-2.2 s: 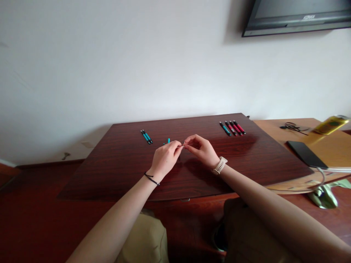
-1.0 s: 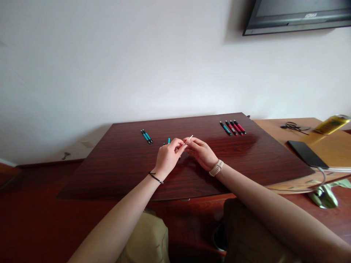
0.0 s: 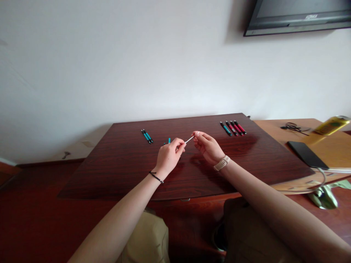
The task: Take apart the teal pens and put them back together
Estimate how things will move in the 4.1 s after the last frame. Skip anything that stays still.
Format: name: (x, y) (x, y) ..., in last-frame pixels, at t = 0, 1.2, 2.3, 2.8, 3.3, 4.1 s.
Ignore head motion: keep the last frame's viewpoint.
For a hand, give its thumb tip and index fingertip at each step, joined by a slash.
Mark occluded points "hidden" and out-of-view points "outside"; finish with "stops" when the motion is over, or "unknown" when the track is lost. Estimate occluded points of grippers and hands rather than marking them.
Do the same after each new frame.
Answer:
white ink refill: (190, 140) (183, 144) stops
left hand: (184, 145)/(184, 147) (181, 139)/(180, 141) (182, 144)/(184, 146) stops
right hand: (197, 134)/(195, 134) (186, 145)/(183, 146) (188, 143)/(188, 143) stops

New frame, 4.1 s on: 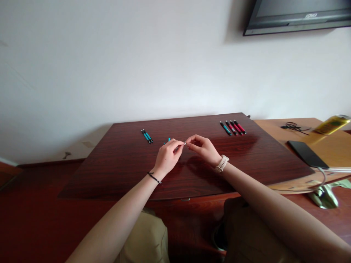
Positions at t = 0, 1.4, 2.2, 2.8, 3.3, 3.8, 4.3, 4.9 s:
white ink refill: (185, 144) (188, 140) (198, 136) (199, 139) (184, 144) (185, 144) stops
black pen grip barrel: hidden hidden hidden (181, 151) (177, 142) (180, 144) (180, 142) (182, 146)
left hand: (182, 146)/(185, 147) (183, 146)/(185, 152) (181, 144)/(184, 141) (179, 146)/(183, 146) (172, 139)/(174, 138) (178, 142)/(180, 141) (177, 140)/(179, 140) (179, 143)/(182, 142)
right hand: (187, 145)/(187, 144) (193, 136)/(191, 136) (205, 127)/(202, 129) (203, 127)/(198, 130) (188, 142)/(182, 146) (186, 145)/(183, 149) (187, 145)/(185, 147) (187, 146)/(187, 150)

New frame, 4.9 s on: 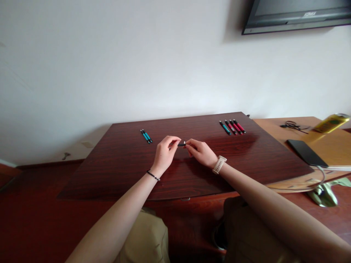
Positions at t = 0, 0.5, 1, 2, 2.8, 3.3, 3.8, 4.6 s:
black pen grip barrel: (181, 145) (181, 147) (181, 148) (181, 153) (181, 152) (180, 152) stops
left hand: (178, 142)/(181, 142) (178, 145)/(185, 146) (182, 150)/(187, 148) (185, 153)/(185, 151) (182, 153)/(187, 150) (182, 152)/(186, 150) stops
right hand: (186, 146)/(186, 150) (186, 148)/(186, 148) (187, 150)/(186, 144) (190, 154)/(178, 145) (186, 154)/(178, 142) (186, 153)/(179, 142) (189, 149)/(187, 151) (189, 151)/(187, 152)

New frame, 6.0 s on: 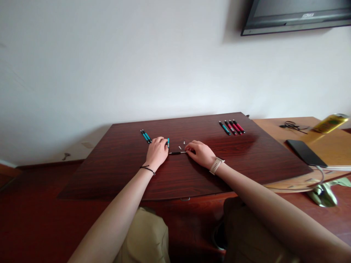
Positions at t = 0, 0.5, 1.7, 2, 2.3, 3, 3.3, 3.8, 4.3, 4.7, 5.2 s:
white ink refill: (183, 153) (183, 152) (182, 155) (183, 150) (185, 147) (185, 145) stops
black pen grip barrel: (175, 153) (176, 153) (176, 156) (177, 150) (180, 147) (180, 145) stops
silver pen tip cone: hidden hidden hidden hidden (160, 141) (166, 142) (165, 144) (167, 143) (168, 143) (165, 143) hidden
left hand: (166, 145)/(169, 142) (161, 147)/(167, 147) (157, 148)/(160, 149) (157, 145)/(159, 144) (160, 141)/(159, 141) (165, 142)/(164, 143) (164, 141)/(166, 143) (168, 143)/(164, 144) (168, 143)/(167, 143) (165, 142)/(164, 144) (161, 147)/(163, 146)

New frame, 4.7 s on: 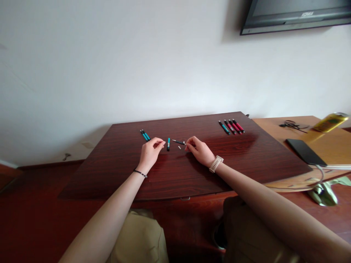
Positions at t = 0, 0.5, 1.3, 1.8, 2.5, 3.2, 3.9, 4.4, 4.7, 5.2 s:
white ink refill: (185, 144) (185, 144) (188, 142) (187, 149) (186, 151) stops
black pen grip barrel: (180, 142) (180, 142) (182, 141) (181, 150) stops
left hand: (164, 143)/(164, 144) (161, 147)/(163, 146) (161, 147)/(164, 146) (161, 145)/(166, 143) (174, 148)/(179, 147) (182, 151)/(186, 150) (175, 151)/(183, 152) (176, 150)/(179, 153) stops
right hand: (188, 145)/(188, 146) (188, 145)/(188, 146) (190, 143)/(190, 144) (189, 147)/(189, 149) (188, 148)/(186, 145) (185, 150)/(180, 144) (190, 147)/(188, 149) stops

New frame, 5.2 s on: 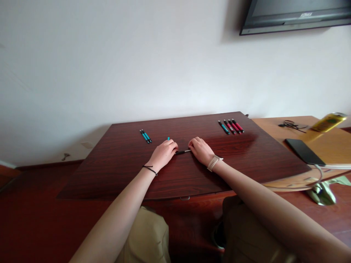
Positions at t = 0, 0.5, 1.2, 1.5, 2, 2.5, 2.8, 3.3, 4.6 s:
left hand: (176, 149)/(178, 151) (176, 147)/(177, 149) (174, 143)/(177, 143) (175, 143)/(177, 144) (176, 143)/(180, 144) (177, 143)/(180, 142) (177, 143)/(179, 143) (178, 142)/(179, 143) (180, 143)/(181, 142)

